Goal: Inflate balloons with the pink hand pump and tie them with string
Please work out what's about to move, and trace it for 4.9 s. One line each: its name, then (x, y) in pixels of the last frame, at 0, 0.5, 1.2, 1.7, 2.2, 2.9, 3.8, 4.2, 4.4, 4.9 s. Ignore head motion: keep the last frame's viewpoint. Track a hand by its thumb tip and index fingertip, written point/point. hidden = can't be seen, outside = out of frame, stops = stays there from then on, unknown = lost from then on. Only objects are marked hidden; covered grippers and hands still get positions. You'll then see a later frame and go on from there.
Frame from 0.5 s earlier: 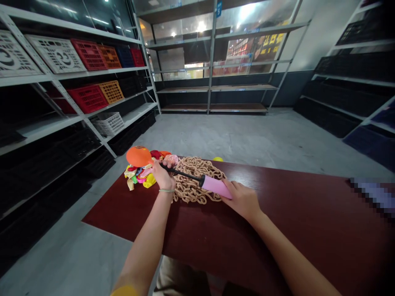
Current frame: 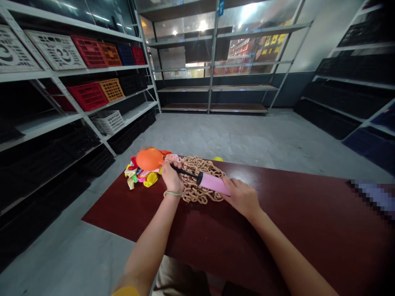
pink hand pump: (209, 182) (211, 184) (216, 184) (207, 185) (207, 184) (208, 185) (210, 183) (215, 182) (207, 185) (221, 180)
orange balloon: (150, 160) (166, 146) (147, 159) (157, 152) (148, 151) (160, 148) (155, 149) (136, 160) (152, 146) (129, 169)
left hand: (170, 159)/(171, 165) (185, 160)/(186, 165) (169, 158)/(170, 163) (183, 160)/(186, 167) (176, 158)/(178, 165) (184, 162)/(186, 168) (177, 160)/(177, 166) (168, 160)/(167, 165) (184, 161)/(183, 167) (163, 158)/(164, 164)
right hand: (222, 191)/(222, 178) (221, 193)/(223, 181) (225, 192)/(227, 179) (217, 196)/(219, 183) (218, 194)/(219, 181) (217, 196)/(218, 183) (223, 192)/(223, 179) (227, 190)/(226, 178) (216, 195)/(217, 180) (233, 186)/(231, 174)

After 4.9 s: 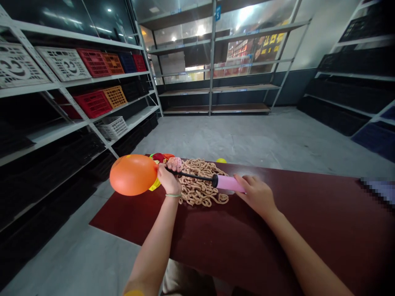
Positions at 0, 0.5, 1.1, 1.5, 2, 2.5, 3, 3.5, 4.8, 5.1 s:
pink hand pump: (224, 183) (213, 185) (211, 186) (225, 181) (213, 186) (232, 183) (226, 183) (216, 190) (227, 180) (215, 184)
orange balloon: (134, 174) (153, 147) (156, 149) (137, 171) (159, 149) (137, 172) (154, 148) (154, 150) (131, 167) (132, 180)
left hand: (166, 162)/(167, 168) (179, 163)/(180, 169) (187, 165)/(187, 171) (170, 163)/(170, 167) (187, 164)/(190, 171) (175, 164)/(176, 170) (184, 164)/(187, 170) (187, 167)/(192, 173) (169, 163)/(171, 168) (176, 164)/(178, 170)
right hand: (237, 188)/(234, 176) (227, 193)/(225, 180) (221, 195)/(222, 182) (238, 186)/(237, 176) (223, 194)/(225, 182) (242, 187)/(243, 177) (240, 188)/(238, 178) (227, 196)/(227, 184) (243, 185)/(240, 174) (230, 191)/(229, 180)

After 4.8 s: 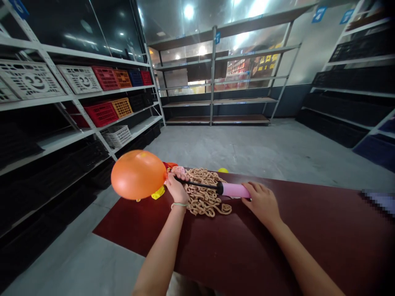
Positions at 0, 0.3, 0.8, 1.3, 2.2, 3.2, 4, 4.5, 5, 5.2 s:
pink hand pump: (230, 190) (218, 193) (228, 192) (214, 192) (214, 192) (225, 191) (226, 191) (214, 194) (224, 192) (215, 195)
orange balloon: (139, 174) (139, 187) (138, 163) (164, 149) (160, 157) (143, 162) (133, 167) (148, 159) (131, 187) (139, 182)
left hand: (174, 172)/(176, 177) (181, 173)/(182, 179) (177, 171)/(178, 176) (190, 173)/(191, 179) (184, 172)/(186, 178) (178, 171)/(180, 176) (174, 171)/(175, 176) (188, 172)/(191, 178) (178, 171)/(182, 176) (190, 172)/(195, 180)
right hand: (246, 195)/(243, 184) (233, 201)/(231, 189) (242, 198)/(239, 188) (228, 203)/(226, 191) (229, 202)/(228, 190) (242, 197)/(239, 186) (241, 197)/(239, 186) (224, 204)/(225, 191) (235, 199)/(235, 187) (223, 205)/(224, 189)

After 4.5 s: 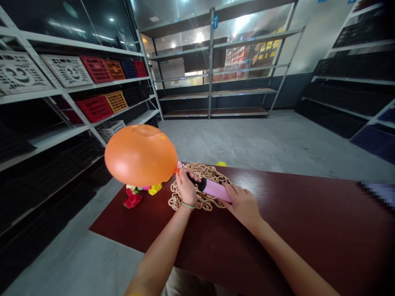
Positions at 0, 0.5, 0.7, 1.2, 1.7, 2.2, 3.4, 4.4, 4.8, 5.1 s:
pink hand pump: (212, 188) (222, 186) (212, 190) (213, 189) (230, 181) (228, 191) hidden (241, 198) stops
orange balloon: (141, 155) (124, 185) (132, 179) (138, 163) (118, 174) (161, 140) (243, 159) (260, 165) (260, 161) (240, 160)
left hand: (184, 167)/(187, 173) (173, 166)/(177, 172) (186, 168)/(191, 175) (179, 167)/(185, 171) (164, 164)/(168, 169) (191, 165)/(192, 173) (224, 191)/(221, 193) (226, 186)/(224, 192) (226, 189)/(223, 190) (214, 179)/(212, 182)
right hand: (221, 198)/(223, 185) (232, 192)/(232, 181) (221, 199)/(222, 183) (221, 198)/(221, 183) (238, 190)/(238, 176) (243, 196)/(235, 182) (232, 193)/(220, 183) (240, 186)/(233, 180) (239, 188)/(229, 179) (222, 203)/(215, 196)

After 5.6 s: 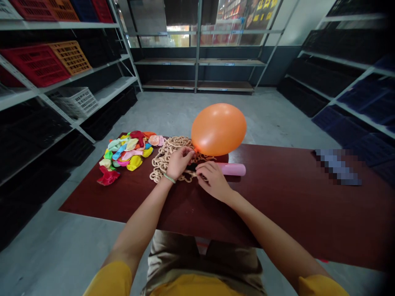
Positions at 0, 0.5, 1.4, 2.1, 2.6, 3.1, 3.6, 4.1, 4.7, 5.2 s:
orange balloon: (218, 129) (217, 130) (225, 139) (218, 131) (209, 127) (202, 125) (218, 130) (216, 131) (210, 131) (207, 132)
short beige string: (196, 174) (209, 158) (199, 117) (198, 146) (203, 154) (207, 159) (209, 153) (210, 156) (209, 153) (207, 158)
left hand: (195, 151)/(194, 154) (198, 152)/(198, 155) (203, 158)/(203, 159) (193, 149)/(193, 151) (197, 152)/(195, 154) (203, 158)/(202, 159) (197, 150)/(196, 153) (201, 160)/(208, 155) (206, 160)/(203, 164) (208, 168)/(206, 168)
right hand: (200, 176)/(196, 176) (223, 149)/(223, 151) (210, 109)/(212, 109) (204, 147)/(204, 146) (211, 151)/(212, 154) (212, 150)/(212, 153) (220, 150)/(219, 150) (217, 152)/(215, 151) (214, 152)/(218, 149) (210, 158)/(213, 157)

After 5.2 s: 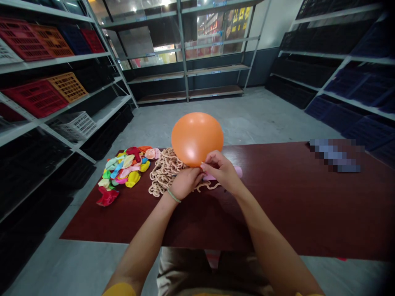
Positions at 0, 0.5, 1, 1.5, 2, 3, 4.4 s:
short beige string: (202, 165) (195, 161) (197, 163) (198, 164) (203, 170) (194, 164) (193, 165)
left hand: (205, 175)/(203, 176) (196, 164)/(198, 173) (198, 163)/(199, 173) (201, 168)/(200, 175) (200, 170)/(198, 176) (197, 163)/(199, 172) (199, 169)/(197, 170)
right hand: (203, 166)/(207, 164) (210, 162)/(203, 160) (204, 165)/(200, 163) (204, 167)/(198, 165) (206, 168)/(207, 169) (208, 162)/(204, 162) (202, 167)/(202, 170)

